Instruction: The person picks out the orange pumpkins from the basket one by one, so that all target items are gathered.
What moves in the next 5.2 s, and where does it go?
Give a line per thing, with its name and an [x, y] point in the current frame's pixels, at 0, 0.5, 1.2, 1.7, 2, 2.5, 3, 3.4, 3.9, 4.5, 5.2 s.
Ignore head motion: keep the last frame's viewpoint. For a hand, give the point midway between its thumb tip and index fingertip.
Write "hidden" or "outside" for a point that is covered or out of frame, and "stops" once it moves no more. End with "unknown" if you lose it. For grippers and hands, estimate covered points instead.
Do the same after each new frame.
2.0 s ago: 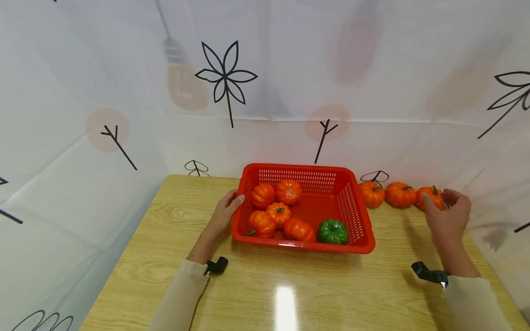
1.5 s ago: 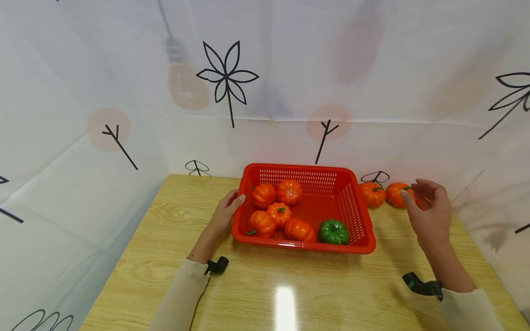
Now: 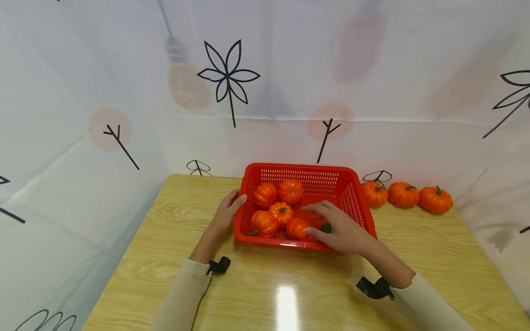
orange toy pumpkin: [301, 230] [301, 228] [300, 227] [301, 226] [303, 226] [308, 224] [322, 218] [334, 212] [350, 205] [371, 201] [392, 199]
right hand: [312, 221] [301, 228] [301, 228] [302, 226] [305, 225] [313, 220] [329, 214] [344, 208] [363, 203] [385, 202] [407, 200]

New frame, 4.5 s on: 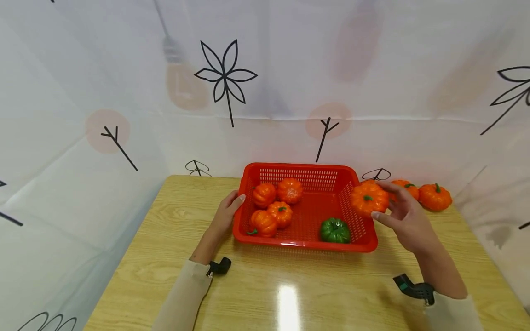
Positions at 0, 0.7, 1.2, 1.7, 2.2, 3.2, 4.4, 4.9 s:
orange toy pumpkin: [369, 200] [390, 197] [389, 205] [383, 215] [381, 216] stops
right hand: [384, 200] [405, 198] [405, 208] [397, 217] [395, 216] [405, 212] [317, 211] [288, 221]

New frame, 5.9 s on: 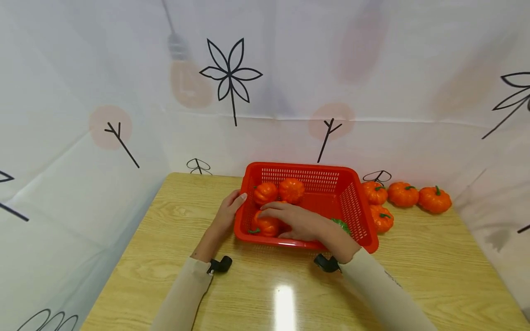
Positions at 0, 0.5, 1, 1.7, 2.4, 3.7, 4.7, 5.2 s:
orange toy pumpkin: [266, 223] [268, 224] [270, 220] [286, 212] [326, 207] [390, 202] [414, 210] [412, 216]
right hand: [275, 230] [275, 231] [277, 225] [296, 213] [337, 209] [402, 201] [426, 212] [425, 218]

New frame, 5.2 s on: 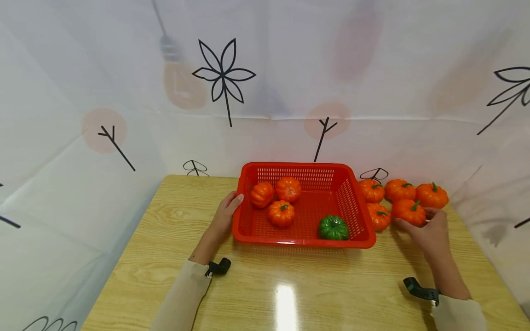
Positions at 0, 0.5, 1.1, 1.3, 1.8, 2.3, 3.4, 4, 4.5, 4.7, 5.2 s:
right hand: [422, 215] [420, 216] [424, 213] [423, 208] [393, 197] [352, 188] [294, 205] [286, 215] [284, 220] [284, 221] [283, 224]

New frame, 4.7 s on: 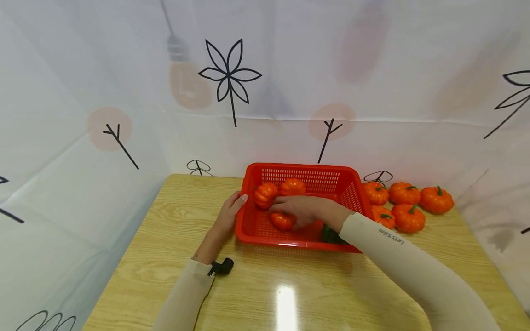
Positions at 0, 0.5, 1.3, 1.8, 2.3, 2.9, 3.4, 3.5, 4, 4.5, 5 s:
orange toy pumpkin: [283, 218] [283, 220] [289, 218] [297, 222] [311, 224] [333, 218] [366, 214] [375, 214] [408, 217] [434, 220] [443, 221]
right hand: [287, 222] [286, 225] [291, 224] [297, 228] [308, 231] [330, 230] [362, 224] [369, 223] [402, 221] [429, 219] [446, 219]

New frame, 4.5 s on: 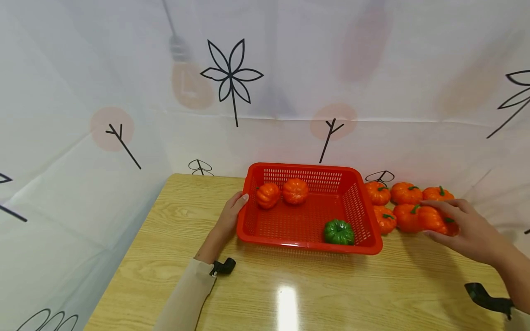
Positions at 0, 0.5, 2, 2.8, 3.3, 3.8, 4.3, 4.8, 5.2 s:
right hand: [431, 219] [448, 219] [454, 223] [456, 217] [437, 202] [416, 190] [385, 182] [357, 177] [342, 177]

